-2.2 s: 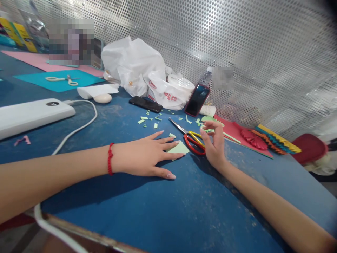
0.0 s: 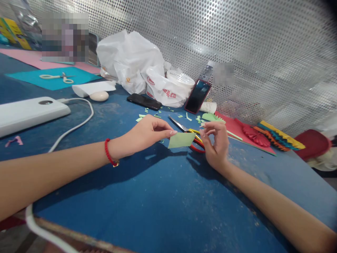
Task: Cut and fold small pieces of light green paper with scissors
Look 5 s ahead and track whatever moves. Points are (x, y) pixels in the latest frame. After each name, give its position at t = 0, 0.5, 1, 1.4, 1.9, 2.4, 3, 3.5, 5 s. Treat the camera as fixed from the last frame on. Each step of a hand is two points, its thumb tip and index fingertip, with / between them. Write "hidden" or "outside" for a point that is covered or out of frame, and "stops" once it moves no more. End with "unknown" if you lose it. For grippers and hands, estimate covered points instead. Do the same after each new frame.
light green paper piece: (181, 140) (176, 143) (176, 140) (177, 144) (182, 155) (180, 159) (176, 170) (179, 154) (182, 144)
left hand: (179, 134)/(175, 138) (178, 131)/(175, 135) (177, 126)/(174, 129) (176, 127)/(175, 132) (180, 144)/(180, 145) (182, 149)/(187, 137) (185, 150)/(189, 139) (188, 165)/(172, 165) (182, 145)/(173, 153)
right hand: (202, 132)/(204, 127) (189, 144)/(193, 137) (196, 136)/(195, 133) (183, 146)/(182, 143) (184, 164)/(179, 159) (185, 162)/(179, 165) (181, 160)/(182, 167) (185, 146)/(186, 156) (187, 145)/(187, 152)

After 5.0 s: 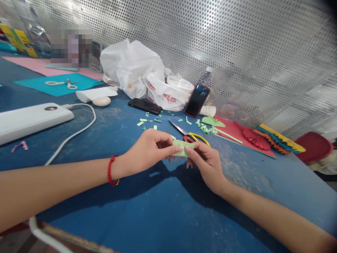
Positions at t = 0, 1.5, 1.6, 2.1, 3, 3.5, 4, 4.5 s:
light green paper piece: (182, 148) (182, 151) (182, 151) (181, 151) (181, 152) (181, 153) (177, 164) (177, 165)
left hand: (182, 149)/(173, 157) (182, 149)/(174, 159) (182, 149)/(174, 159) (183, 149)/(175, 158) (182, 149)/(173, 159) (182, 151)/(173, 160) (181, 159)/(169, 166) (182, 156)/(176, 162)
right hand: (187, 149)/(187, 156) (186, 150)/(188, 160) (186, 150)/(188, 160) (186, 151)/(187, 160) (186, 151)/(188, 161) (185, 153)/(187, 161) (178, 164)/(186, 170) (175, 167)/(186, 172)

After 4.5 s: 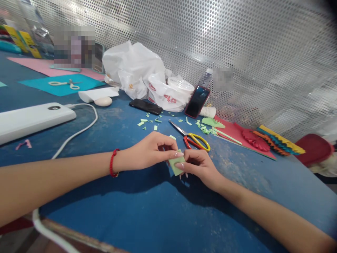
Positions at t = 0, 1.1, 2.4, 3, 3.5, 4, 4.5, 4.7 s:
light green paper piece: (177, 164) (178, 162) (180, 160) (182, 160) (181, 162) (180, 162) (179, 158) (181, 157)
left hand: (182, 155)/(176, 161) (184, 152)/(178, 158) (182, 154)/(177, 159) (184, 161)/(178, 162) (181, 164)/(176, 165) (182, 168)/(174, 169) (183, 168)/(177, 172) (184, 171)/(178, 173)
right hand: (175, 166)/(185, 171) (176, 165)/(185, 171) (181, 158)/(188, 166) stops

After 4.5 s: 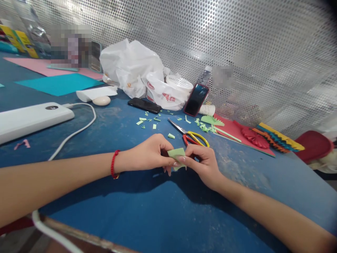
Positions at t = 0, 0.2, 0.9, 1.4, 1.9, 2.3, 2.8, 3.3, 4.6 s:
light green paper piece: (177, 156) (179, 155) (180, 150) (182, 147) (180, 150) (178, 145) (176, 146) (179, 142) (173, 161)
left hand: (181, 165)/(175, 170) (183, 169)/(177, 171) (181, 163)/(175, 168) (182, 151)/(177, 157) (180, 141)/(177, 141) (180, 148)/(177, 141) (181, 146)/(178, 144) (181, 140)/(174, 149) (182, 146)/(170, 155)
right hand: (178, 157)/(184, 167) (179, 155)/(186, 165) (180, 152)/(186, 161) (184, 150)/(182, 148) (191, 149)/(181, 146) (186, 144)/(183, 146) (181, 147)/(182, 153) (181, 148)/(185, 154) (178, 155)/(179, 163)

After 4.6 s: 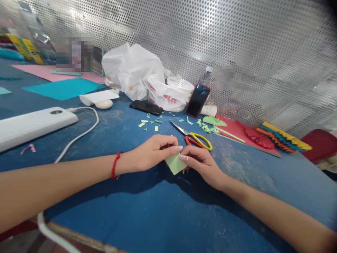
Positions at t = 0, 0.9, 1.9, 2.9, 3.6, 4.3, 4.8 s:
light green paper piece: (176, 163) (173, 154) (172, 160) (180, 145) (175, 152) (179, 158) (181, 168)
left hand: (185, 148)/(172, 157) (182, 139)/(173, 151) (181, 147)/(170, 158) (184, 149)/(179, 152) (183, 143)/(171, 149) (185, 155)/(168, 159) (177, 164)/(176, 159)
right hand: (181, 157)/(182, 165) (183, 160)/(182, 150) (179, 167)/(183, 169) (186, 148)/(189, 158) (182, 151)/(189, 147) (181, 156)/(180, 158) (182, 155)/(189, 161)

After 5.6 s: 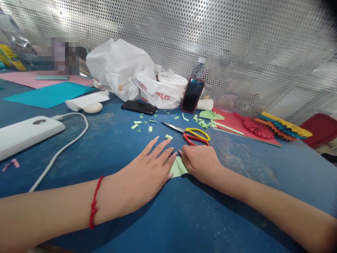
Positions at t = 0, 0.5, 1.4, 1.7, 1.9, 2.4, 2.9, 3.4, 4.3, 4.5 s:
light green paper piece: (178, 167) (179, 167) (180, 160) (180, 160) (180, 158) (179, 160) (177, 164) (175, 164) (172, 162) (173, 163)
left hand: (172, 173)/(177, 158) (171, 173)/(177, 158) (181, 200)/(181, 160) (181, 197)/(179, 160) (181, 196)/(180, 159) (179, 198)/(181, 160) (180, 199)/(180, 161) (179, 195)/(180, 156) (179, 179)/(175, 153) (179, 176)/(172, 163)
right hand: (182, 152)/(186, 158) (181, 148)/(189, 160) (182, 151)/(189, 158) (184, 150)/(190, 158) (185, 148)/(195, 157) (184, 154)/(190, 161) (188, 152)/(191, 158) (185, 148)/(187, 148) (181, 148)/(182, 140) (181, 148)/(181, 140)

